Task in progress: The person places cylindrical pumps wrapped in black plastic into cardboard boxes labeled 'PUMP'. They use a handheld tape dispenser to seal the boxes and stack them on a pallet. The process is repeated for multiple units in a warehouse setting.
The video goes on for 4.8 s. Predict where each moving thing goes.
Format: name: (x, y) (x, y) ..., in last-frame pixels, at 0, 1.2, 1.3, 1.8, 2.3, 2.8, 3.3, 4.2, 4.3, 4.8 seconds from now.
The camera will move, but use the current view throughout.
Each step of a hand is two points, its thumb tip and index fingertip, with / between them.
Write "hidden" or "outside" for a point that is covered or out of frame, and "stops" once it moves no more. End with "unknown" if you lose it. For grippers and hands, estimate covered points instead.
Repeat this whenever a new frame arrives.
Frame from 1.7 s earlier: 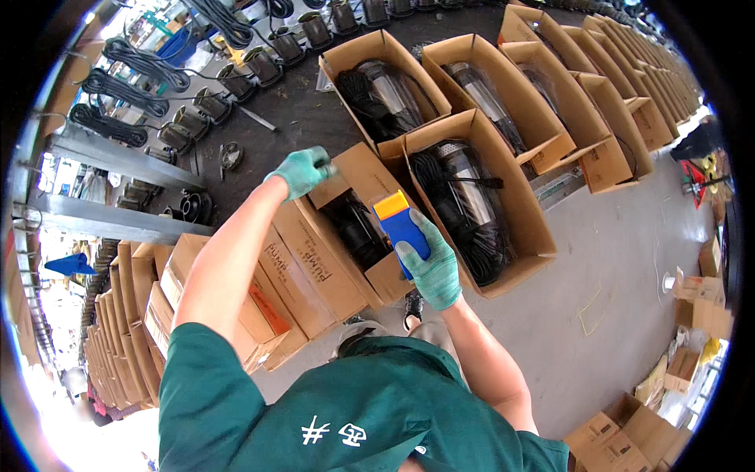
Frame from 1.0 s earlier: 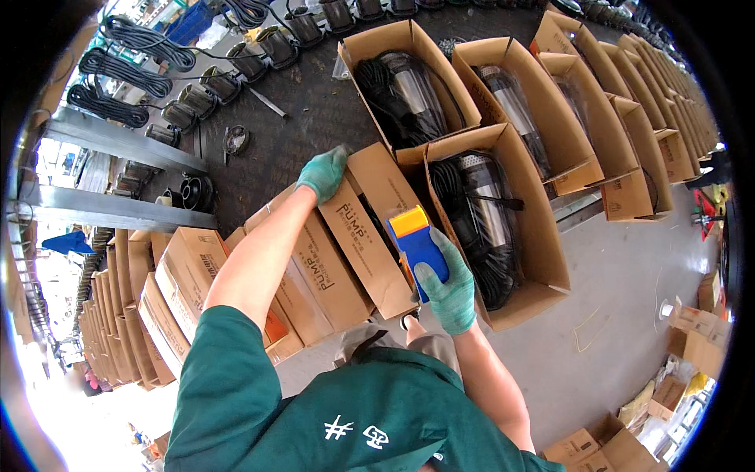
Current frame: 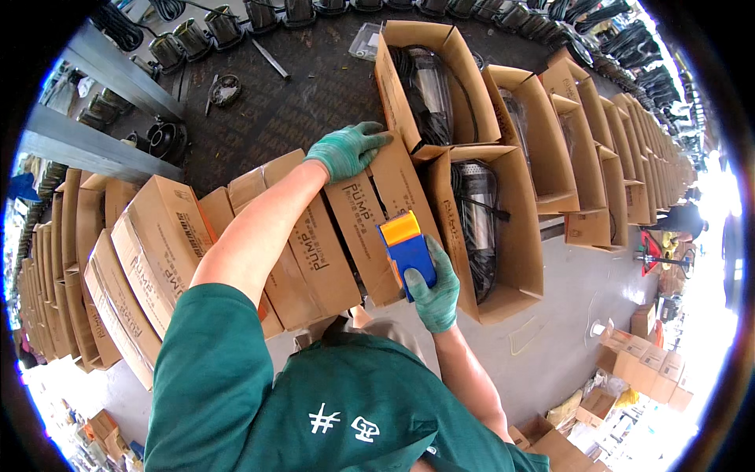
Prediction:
blue and orange tape dispenser: (408, 251) (404, 238) (401, 240) (443, 346) (413, 307) hidden hidden (511, 332) (509, 332) (511, 285)
cardboard PUMP box: (377, 215) (370, 210) (368, 211) (385, 213) (386, 212) (387, 234) (423, 323) (295, 251) stops
cardboard PUMP box: (487, 230) (487, 230) (487, 230) (487, 230) (487, 230) (487, 230) (487, 230) (489, 227) (478, 216) (473, 231)
left hand: (373, 148)/(389, 136) (348, 130)/(348, 121) (349, 144)/(353, 136) (393, 295)/(418, 283) (401, 290)/(425, 272) (366, 156)/(361, 143) (426, 174)/(394, 158) (438, 160)/(408, 153) (421, 188)/(408, 171) (403, 198)/(389, 170)
right hand: (405, 273)/(424, 240) (400, 249)/(416, 224) (397, 250)/(413, 226) (440, 363)/(454, 336) (410, 310)/(405, 302) (404, 290)/(391, 286) (418, 395)/(428, 366) (513, 355)/(521, 319) (512, 352)/(519, 316) (516, 308)/(518, 270)

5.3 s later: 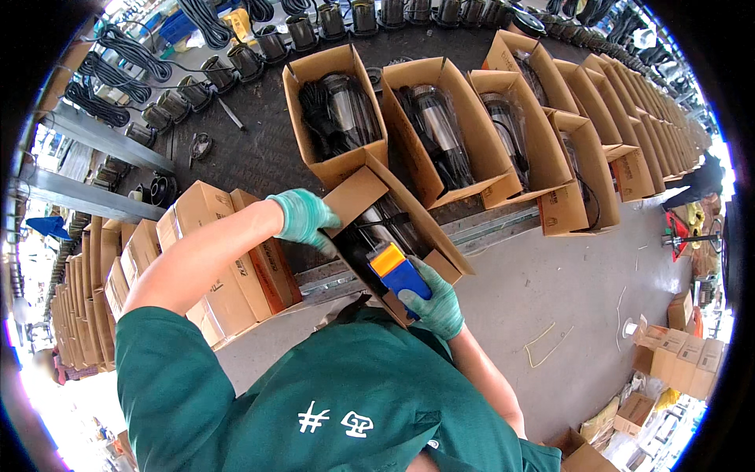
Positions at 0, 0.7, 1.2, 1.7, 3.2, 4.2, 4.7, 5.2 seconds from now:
blue and orange tape dispenser: (399, 276) (417, 230) (381, 178) (404, 219) (402, 244) (514, 292) (494, 296) (484, 246)
cardboard PUMP box: (389, 232) (387, 247) (402, 244) (393, 248) (392, 241) (402, 243) (397, 245) (402, 250)
left hand: (330, 254)/(331, 228) (342, 206)/(334, 194) (360, 222)/(359, 214) (361, 218)/(359, 205) (327, 207)/(324, 204) (463, 294)/(484, 275) (472, 291)/(479, 274) (368, 209)/(372, 188)
right hand: (401, 295)/(410, 261) (425, 224)/(424, 205) (383, 194)/(389, 157) (414, 225)/(407, 198) (405, 254)/(404, 228) (522, 308)/(516, 275) (483, 307)/(480, 288) (469, 260)/(472, 244)

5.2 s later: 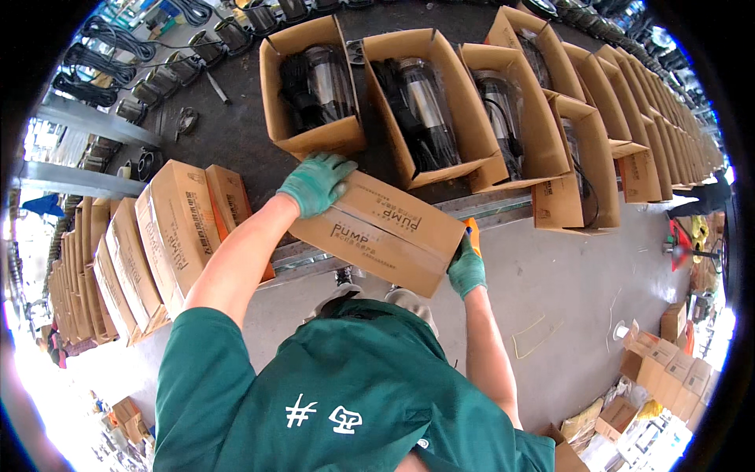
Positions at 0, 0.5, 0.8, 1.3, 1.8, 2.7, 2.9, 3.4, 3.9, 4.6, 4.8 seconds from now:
blue and orange tape dispenser: (471, 235) (417, 259) (429, 265) (432, 261) (455, 279) (444, 274) (449, 273) (449, 270) (444, 268) (455, 302) (460, 290)
cardboard PUMP box: (380, 231) (313, 239) (281, 227) (272, 224) stops
cardboard PUMP box: (311, 87) (311, 87) (311, 87) (311, 87) (311, 87) (311, 87) (311, 87) (311, 87) (311, 87) (328, 92) (339, 122)
left hand: (345, 186)/(351, 164) (393, 286)/(398, 245) (342, 305)/(358, 282) (268, 311)/(266, 282) (344, 294)/(351, 269) (232, 274)/(237, 232) (195, 298)/(196, 252) (201, 313)/(198, 263) (157, 361)/(127, 304) (341, 157)/(330, 148) (358, 204)/(345, 196)
right hand: (453, 248)/(458, 231) (407, 262)/(404, 252) (424, 277)/(421, 266) (429, 272)/(425, 261) (437, 291)/(440, 271) (436, 285)/(436, 275) (444, 283)/(442, 272) (446, 280)/(443, 269) (449, 274)/(445, 263) (451, 309)/(450, 298) (455, 301)/(454, 290)

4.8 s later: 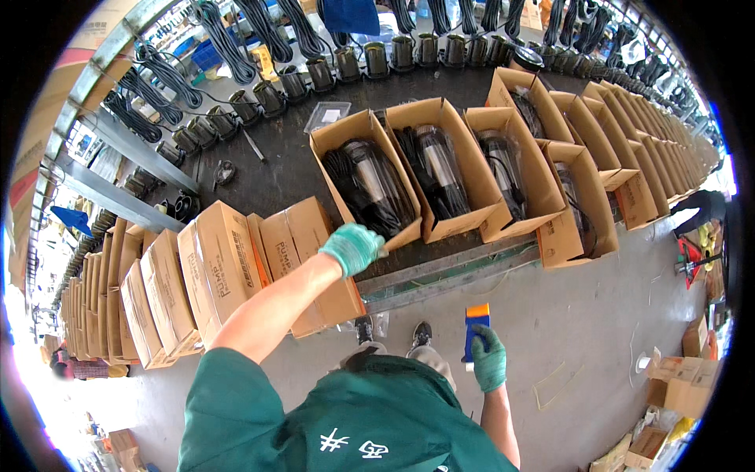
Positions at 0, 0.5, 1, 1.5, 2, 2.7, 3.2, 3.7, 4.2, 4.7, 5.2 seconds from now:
blue and orange tape dispenser: (477, 329) (395, 294) (377, 274) (374, 273) (381, 264) (418, 257) (400, 262) (402, 270) (397, 267) (393, 261) (436, 362)
cardboard PUMP box: (366, 183) (381, 231) (390, 237) (390, 234) (380, 245) (386, 248) (383, 244) (377, 239) (385, 241) stops
left hand: (382, 254)/(371, 248) (361, 266)/(363, 255) (365, 220)/(362, 199) (400, 167)/(379, 189) (376, 204)/(361, 191) (381, 195)/(383, 176) (381, 204)/(387, 193) (384, 205)/(380, 209) (383, 203)/(385, 199) (373, 198)/(374, 194) (396, 314)/(423, 306)
right hand: (473, 339)/(471, 330) (391, 326)/(411, 282) (368, 299)/(390, 263) (366, 296)/(388, 261) (377, 294)/(398, 256) (412, 269)/(437, 243) (394, 275)/(420, 250) (396, 285)/(417, 260) (390, 281)/(413, 257) (388, 269)/(408, 253) (431, 373)/(450, 352)

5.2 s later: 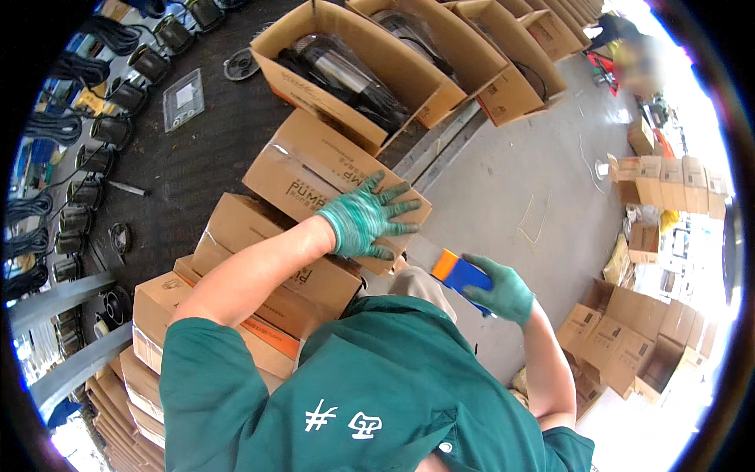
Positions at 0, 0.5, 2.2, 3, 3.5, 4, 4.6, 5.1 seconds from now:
blue and orange tape dispenser: (461, 277) (427, 252) (489, 192) (451, 182) (399, 170) (399, 174) (404, 169) (430, 134)
cardboard PUMP box: (334, 189) (325, 183) (256, 267) stops
cardboard PUMP box: (344, 76) (344, 76) (345, 74) (391, 120) (383, 127) (376, 129) stops
left hand: (393, 254)/(413, 229) (404, 247)/(425, 212) (379, 146)/(361, 111) (395, 197)/(396, 180) (331, 118)/(314, 107) (330, 115)/(318, 132) (358, 71)/(336, 96) (322, 108)/(320, 90)
right hand: (467, 292)/(466, 258) (421, 258)/(416, 254) (491, 217)/(484, 211) (465, 216)/(457, 168) (408, 194)/(402, 152) (407, 202)/(405, 161) (410, 199)/(410, 155) (433, 151)/(435, 122)

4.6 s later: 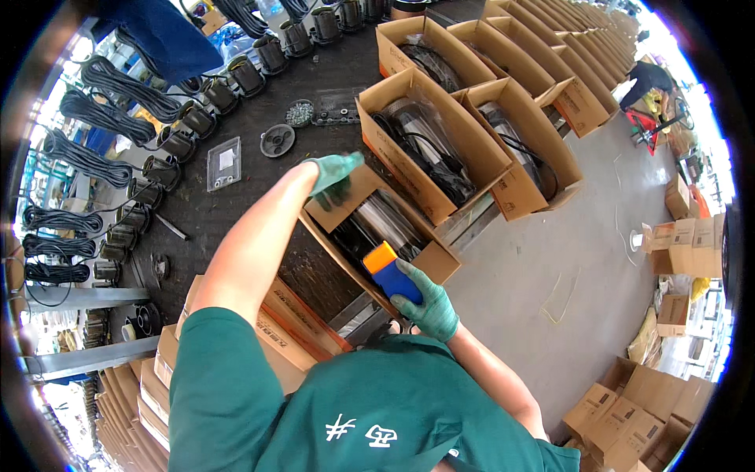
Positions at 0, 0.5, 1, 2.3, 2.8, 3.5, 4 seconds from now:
blue and orange tape dispenser: (392, 275) (420, 243) (430, 241) (406, 262) (401, 251) (471, 330) (470, 287)
left hand: (366, 170)/(350, 189) (326, 211)/(327, 192) (358, 208)/(367, 184) (381, 229)/(382, 224) (332, 174)/(330, 170) (424, 311)/(443, 296) (415, 247)/(429, 229)
right hand: (394, 302)/(399, 262) (418, 262)/(429, 228) (436, 251)/(446, 219) (409, 280)/(417, 248) (402, 261)/(409, 236) (472, 346)/(481, 315) (455, 303)/(460, 289)

